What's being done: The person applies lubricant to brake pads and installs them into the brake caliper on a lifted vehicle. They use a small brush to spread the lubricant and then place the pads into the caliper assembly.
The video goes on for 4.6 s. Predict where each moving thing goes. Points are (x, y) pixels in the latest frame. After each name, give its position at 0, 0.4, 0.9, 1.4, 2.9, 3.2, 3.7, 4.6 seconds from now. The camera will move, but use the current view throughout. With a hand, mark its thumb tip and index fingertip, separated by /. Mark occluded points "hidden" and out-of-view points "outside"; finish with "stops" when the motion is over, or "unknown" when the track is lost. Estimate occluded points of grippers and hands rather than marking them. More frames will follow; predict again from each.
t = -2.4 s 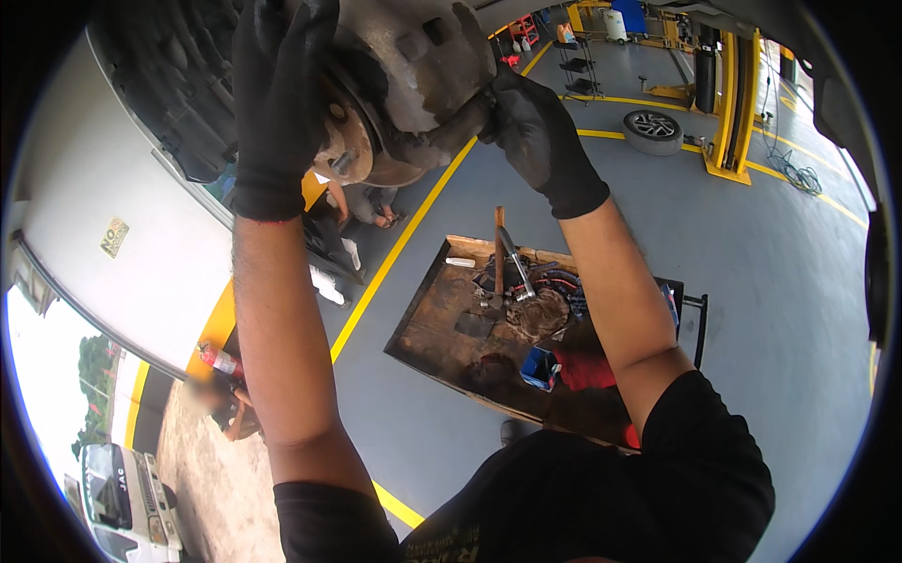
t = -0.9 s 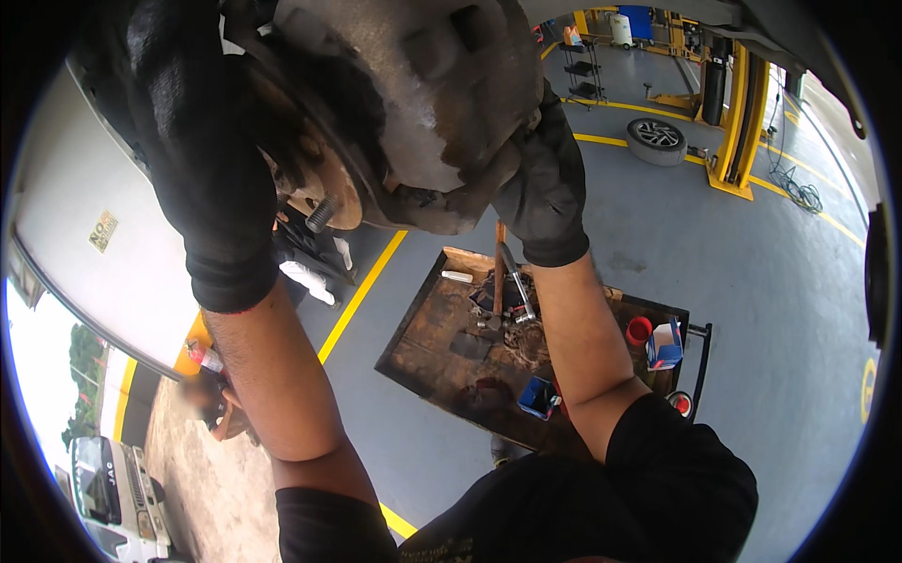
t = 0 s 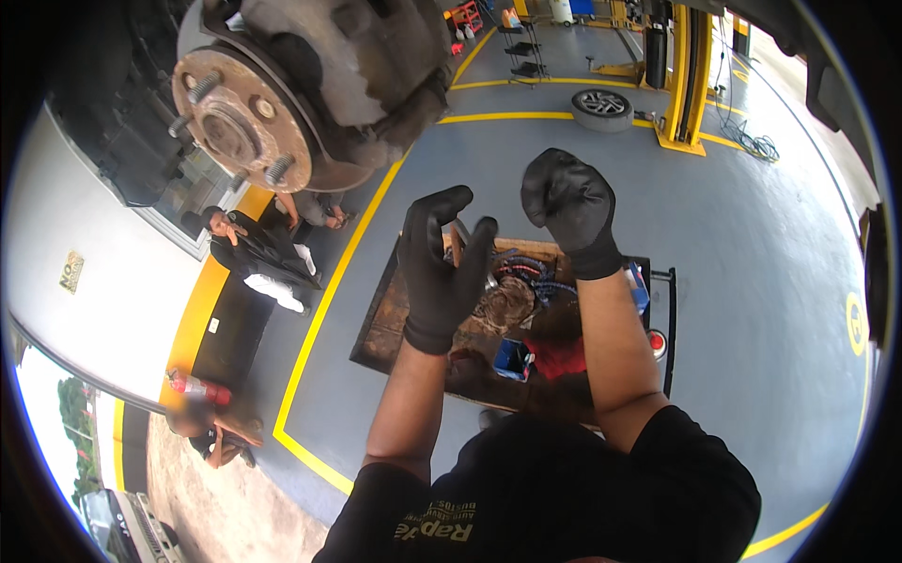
left hand: (487, 226)/(466, 195) (531, 257)/(521, 217) (474, 372)/(481, 360) (469, 363)/(465, 358) (411, 5)/outside (415, 11)/outside outside outside
right hand: (577, 161)/(535, 163) (517, 254)/(507, 235) (608, 350)/(599, 341) (786, 337)/(804, 323) (483, 70)/(444, 54) (472, 68)/(437, 51) (455, 67)/(424, 78) (449, 62)/(418, 86)

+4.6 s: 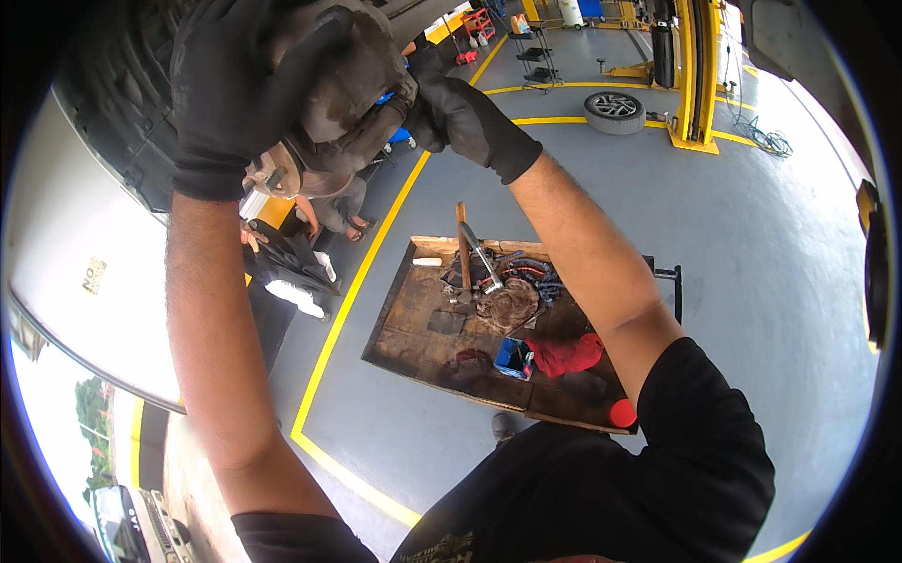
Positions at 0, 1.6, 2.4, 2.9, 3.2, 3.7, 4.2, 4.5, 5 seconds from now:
right hand: (419, 78)/(394, 102) (438, 61)/(422, 93) (394, 75)/(391, 106) (411, 72)/(391, 98) (398, 69)/(386, 100) (416, 118)/(385, 77) (408, 116)/(387, 55) (420, 107)/(387, 66) (428, 75)/(391, 91)

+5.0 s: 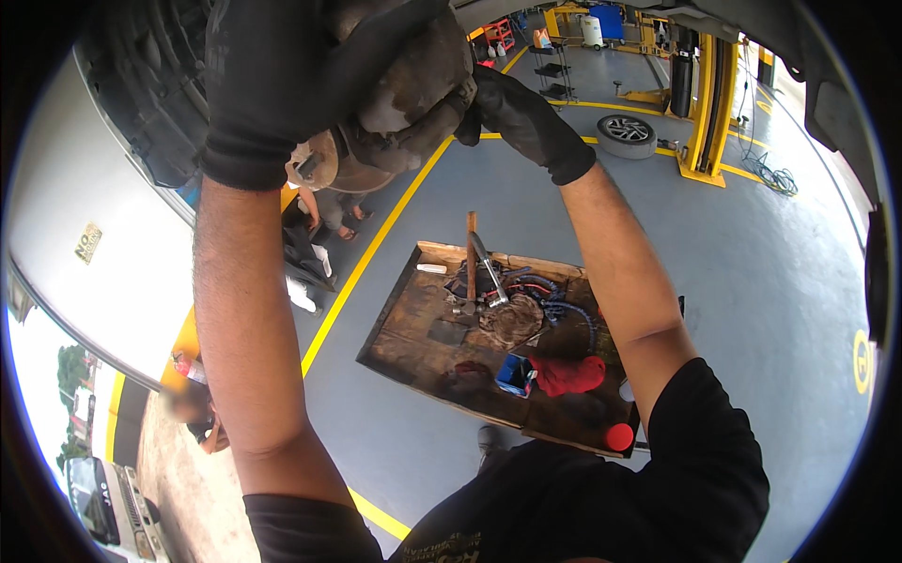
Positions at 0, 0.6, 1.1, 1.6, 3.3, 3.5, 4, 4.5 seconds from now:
chrome ratchet wrench with socket: (489, 267) (489, 267) (489, 267) (489, 267) (480, 268) (488, 274) (553, 201) (513, 148)
left hand: (428, 10)/outside (412, 3)/outside (415, 10)/outside outside outside (429, 7)/outside outside outside
right hand: (480, 76)/(436, 87) (467, 59)/(446, 97) (453, 68)/(430, 97) (456, 69)/(435, 98) (479, 295)/(463, 285) (490, 294)/(469, 281) (529, 169)/(532, 145) (506, 71)/(479, 76)

